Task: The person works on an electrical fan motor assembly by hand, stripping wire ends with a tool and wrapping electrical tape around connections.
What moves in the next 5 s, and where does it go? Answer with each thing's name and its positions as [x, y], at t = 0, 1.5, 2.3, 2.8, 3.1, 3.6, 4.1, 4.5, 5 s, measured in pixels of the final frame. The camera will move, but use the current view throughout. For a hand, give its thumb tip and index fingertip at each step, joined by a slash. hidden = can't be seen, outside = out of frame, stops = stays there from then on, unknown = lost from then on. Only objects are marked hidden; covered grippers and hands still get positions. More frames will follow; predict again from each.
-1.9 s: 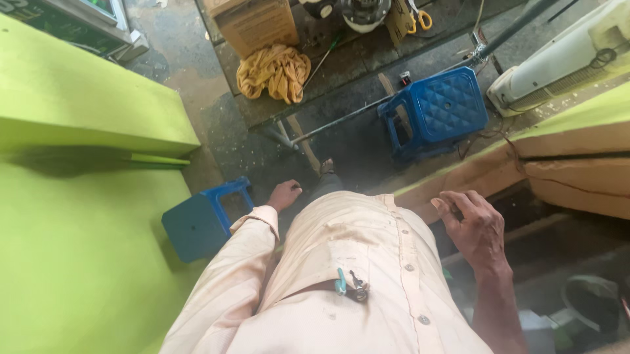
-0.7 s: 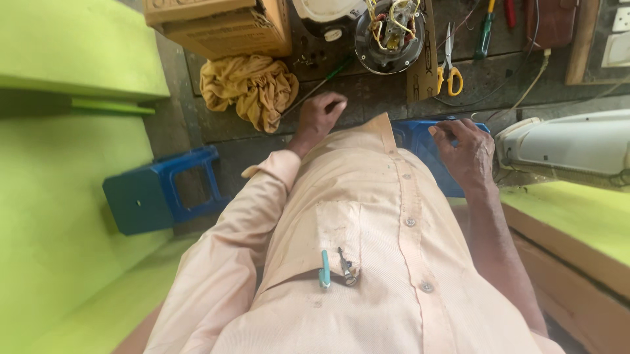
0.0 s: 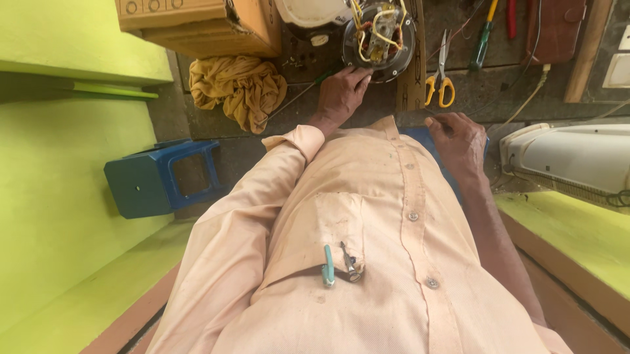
left hand: [370, 77]/[371, 69] [362, 97]/[369, 84] [375, 109]/[384, 83] [376, 104]/[383, 87] [387, 109]/[382, 84] [391, 108]/[380, 92] [382, 108]/[372, 97] [369, 103]/[367, 96] [370, 94]/[376, 83]
right hand: [429, 123]/[436, 119] [408, 90]/[401, 76] [489, 74]/[496, 65] [477, 60]/[483, 55] [471, 64]/[476, 58] [442, 67]/[441, 66] [395, 98]/[388, 87] [387, 98]/[378, 93] [393, 91]/[384, 82]

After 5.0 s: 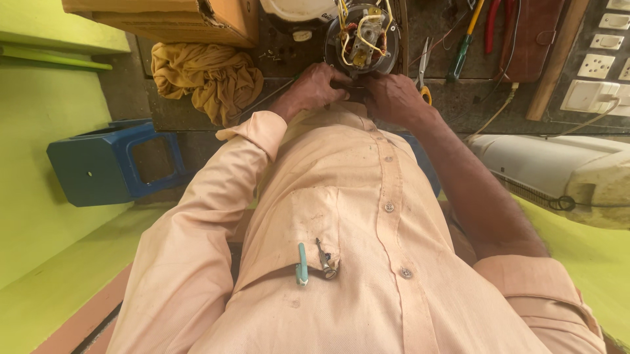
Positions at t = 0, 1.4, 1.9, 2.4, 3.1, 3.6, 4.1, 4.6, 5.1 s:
small brass motor part: hidden [345, 83] [324, 81] [324, 96] [317, 105] [322, 101] [331, 98] [331, 101] [340, 94]
left hand: [345, 96]/[352, 84] [352, 84]/[357, 72] [321, 70]/[329, 74] [322, 80]/[324, 88] [320, 90]/[320, 96] [326, 93]/[331, 93] [334, 93]/[345, 87] [332, 98]/[342, 94] [330, 114]/[338, 87]
right hand: [368, 95]/[360, 84] [365, 97]/[360, 80] [383, 87]/[371, 76] [370, 92]/[371, 88] [359, 100]/[365, 99] [359, 93]/[358, 82] [362, 102]/[356, 85] [362, 94]/[362, 83] [356, 105]/[357, 85]

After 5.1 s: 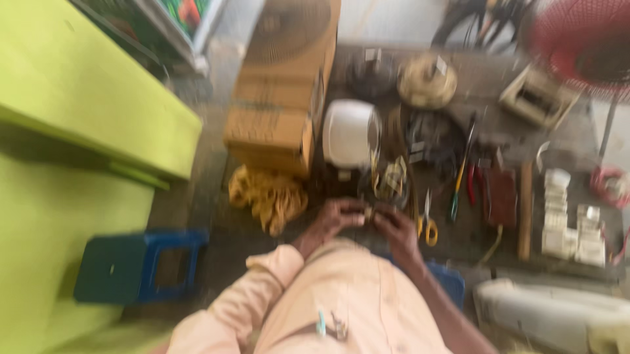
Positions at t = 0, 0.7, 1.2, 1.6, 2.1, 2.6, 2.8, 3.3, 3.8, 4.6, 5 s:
small brass motor part: [367, 212] [377, 230] [380, 243] [381, 242] [382, 229] hidden hidden hidden hidden hidden hidden
left hand: [362, 223]/[367, 207] [376, 238]/[380, 222] [376, 244]/[377, 237] [381, 248]/[383, 242] [381, 232]/[382, 228] [381, 215]/[379, 214] stops
right hand: [378, 221]/[378, 209] [390, 233]/[388, 222] [390, 243]/[389, 236] [398, 245]/[398, 232] [387, 234]/[388, 232] [390, 215]/[388, 215] [389, 214]/[389, 215] [389, 217]/[389, 217] stops

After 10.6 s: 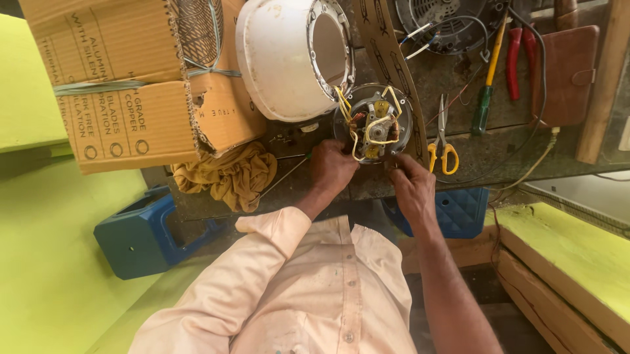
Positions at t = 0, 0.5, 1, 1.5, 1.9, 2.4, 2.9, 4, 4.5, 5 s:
round motor assembly with wires: [373, 123] [375, 118] [377, 120] [376, 127] [359, 164] stops
small brass motor part: hidden hidden hidden hidden [366, 175] [342, 208] [328, 228] [288, 235] [293, 298] outside
left hand: [359, 155]/[352, 155] [361, 150]/[354, 151] [359, 155]/[355, 150] [362, 156]/[355, 158] [362, 180]/[356, 176] [336, 220]/[335, 201] [325, 238]/[325, 228] [284, 241]/[286, 236] [290, 297]/[292, 292] outside
right hand: [395, 168]/[390, 157] [370, 181]/[372, 156] [381, 175]/[381, 156] [379, 164]/[378, 157] [373, 176]/[370, 173] [350, 209]/[349, 200] [335, 231]/[335, 221] [364, 195]/[362, 180] [297, 307]/[301, 301] outside

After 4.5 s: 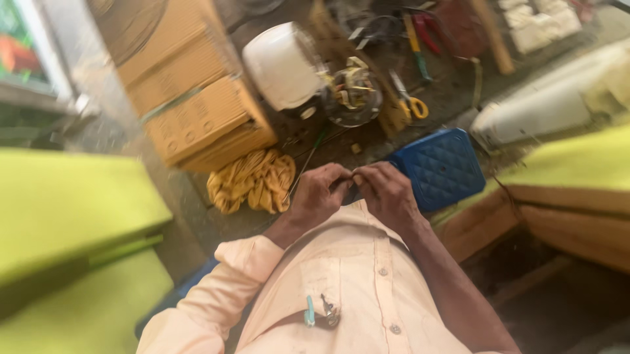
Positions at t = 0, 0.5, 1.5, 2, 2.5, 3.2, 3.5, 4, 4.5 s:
small brass motor part: [352, 176] [422, 252] [548, 315] [525, 263] [510, 228] [495, 205] [529, 208] [558, 217] [563, 232]
left hand: [350, 183]/[350, 176] [420, 256]/[421, 250] [526, 302]/[518, 298] [510, 245]/[503, 241] [516, 227]/[515, 225] [489, 204]/[492, 202] [524, 208]/[526, 207] [550, 218]/[551, 218] [554, 229]/[558, 231]
right hand: [358, 177]/[359, 169] [420, 253]/[427, 251] [577, 338]/[567, 338] [612, 316]/[584, 314] outside outside outside outside outside

